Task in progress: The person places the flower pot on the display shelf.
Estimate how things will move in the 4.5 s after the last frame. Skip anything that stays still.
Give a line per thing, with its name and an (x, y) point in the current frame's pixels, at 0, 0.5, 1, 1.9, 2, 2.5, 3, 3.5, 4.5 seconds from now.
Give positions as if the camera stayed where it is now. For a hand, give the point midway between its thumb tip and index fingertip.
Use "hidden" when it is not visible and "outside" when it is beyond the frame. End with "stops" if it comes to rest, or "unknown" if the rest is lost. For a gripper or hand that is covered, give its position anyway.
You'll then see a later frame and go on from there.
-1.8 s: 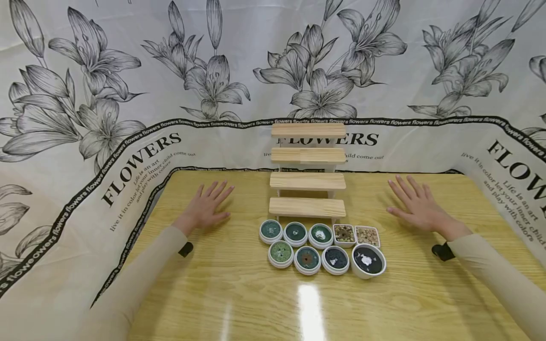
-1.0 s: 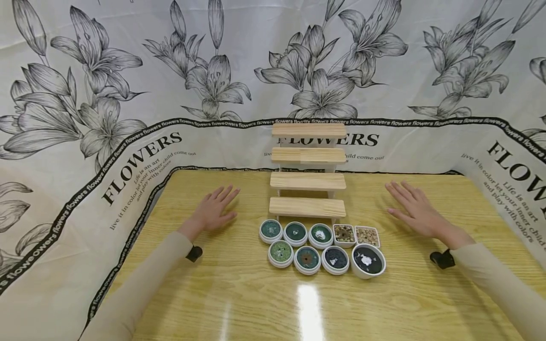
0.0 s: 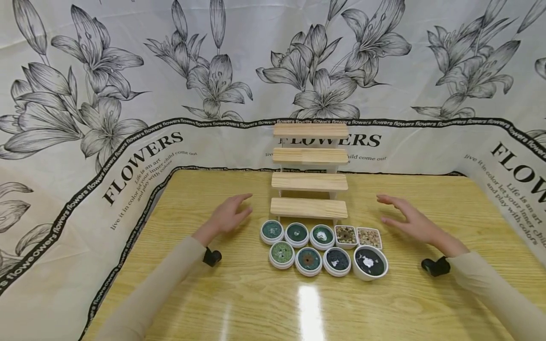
left hand: (261, 200) (265, 191) (265, 180) (274, 175) (276, 174) (282, 174) stops
right hand: (386, 207) (385, 220) (387, 228) (385, 237) (384, 237) (382, 237) (382, 237) (382, 235) (377, 234)

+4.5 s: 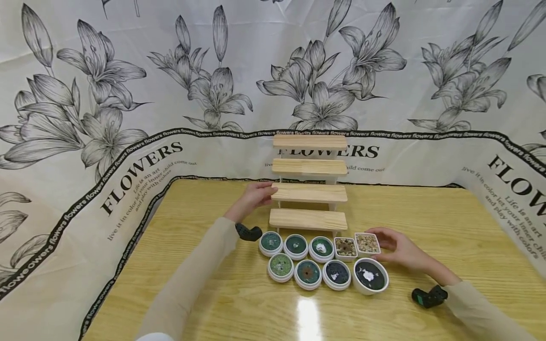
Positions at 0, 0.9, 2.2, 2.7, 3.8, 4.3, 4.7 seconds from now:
square white pot with light pebbles: (368, 245) (369, 233) (351, 201) (334, 193) (316, 155) (306, 148) (300, 143)
right hand: (376, 244) (378, 232) (361, 201) (344, 191) (326, 154) (316, 148) (309, 142)

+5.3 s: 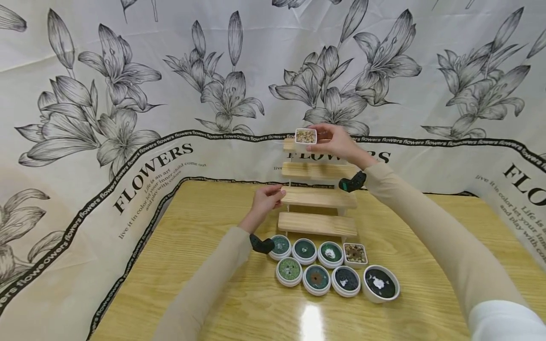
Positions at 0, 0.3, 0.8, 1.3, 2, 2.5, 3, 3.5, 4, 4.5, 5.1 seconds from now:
right hand: (316, 139) (315, 136) (314, 133) (313, 132) (313, 132) (313, 132) (318, 138) (328, 158) (341, 181) (349, 199) (363, 230)

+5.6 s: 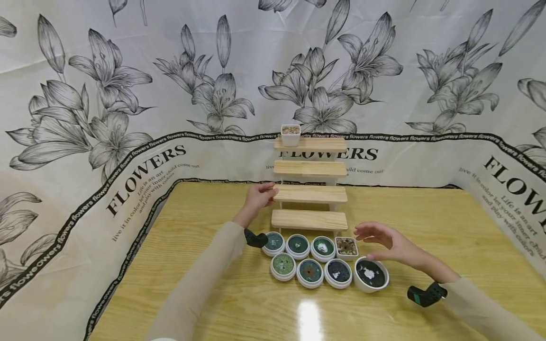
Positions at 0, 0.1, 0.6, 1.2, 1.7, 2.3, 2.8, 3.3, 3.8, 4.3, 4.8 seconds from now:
large round white pot with dark filling: (371, 274) (371, 274) (371, 274) (371, 274) (371, 275) (373, 275) (371, 265) (367, 251) (359, 233) (347, 223) (335, 212)
right hand: (369, 242) (372, 245) (381, 255) (384, 264) (381, 271) (379, 272) (378, 261) (375, 247) (365, 230) (353, 219) (341, 209)

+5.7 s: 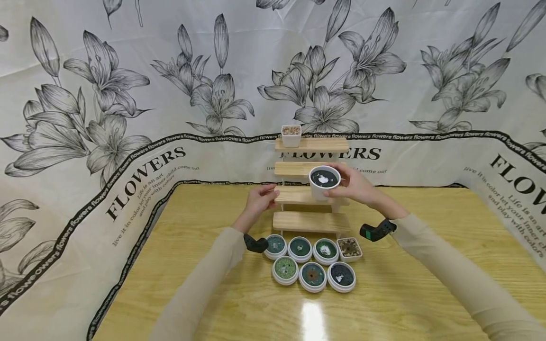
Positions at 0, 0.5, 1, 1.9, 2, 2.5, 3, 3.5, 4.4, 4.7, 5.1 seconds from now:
large round white pot with dark filling: (324, 182) (322, 164) (320, 149) (319, 131) (319, 131) (317, 132) stops
right hand: (331, 179) (329, 161) (326, 147) (326, 126) (325, 126) (324, 128) (326, 129) (326, 129) (340, 135) (347, 146) (351, 168)

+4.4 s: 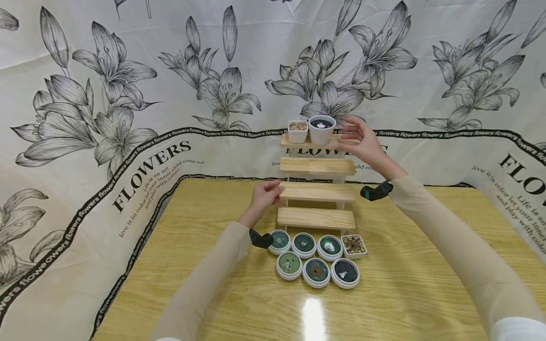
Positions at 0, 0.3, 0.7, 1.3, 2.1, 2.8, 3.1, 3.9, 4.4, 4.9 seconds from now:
square white pot with dark pebbles: (353, 246) (353, 246) (353, 246) (353, 246) (353, 246) (353, 246) (354, 246) (355, 249) (356, 249) (369, 244)
right hand: (347, 132) (355, 143) (358, 165) (362, 192) (372, 222) (368, 243) (365, 245) (365, 250) (364, 248) (376, 243)

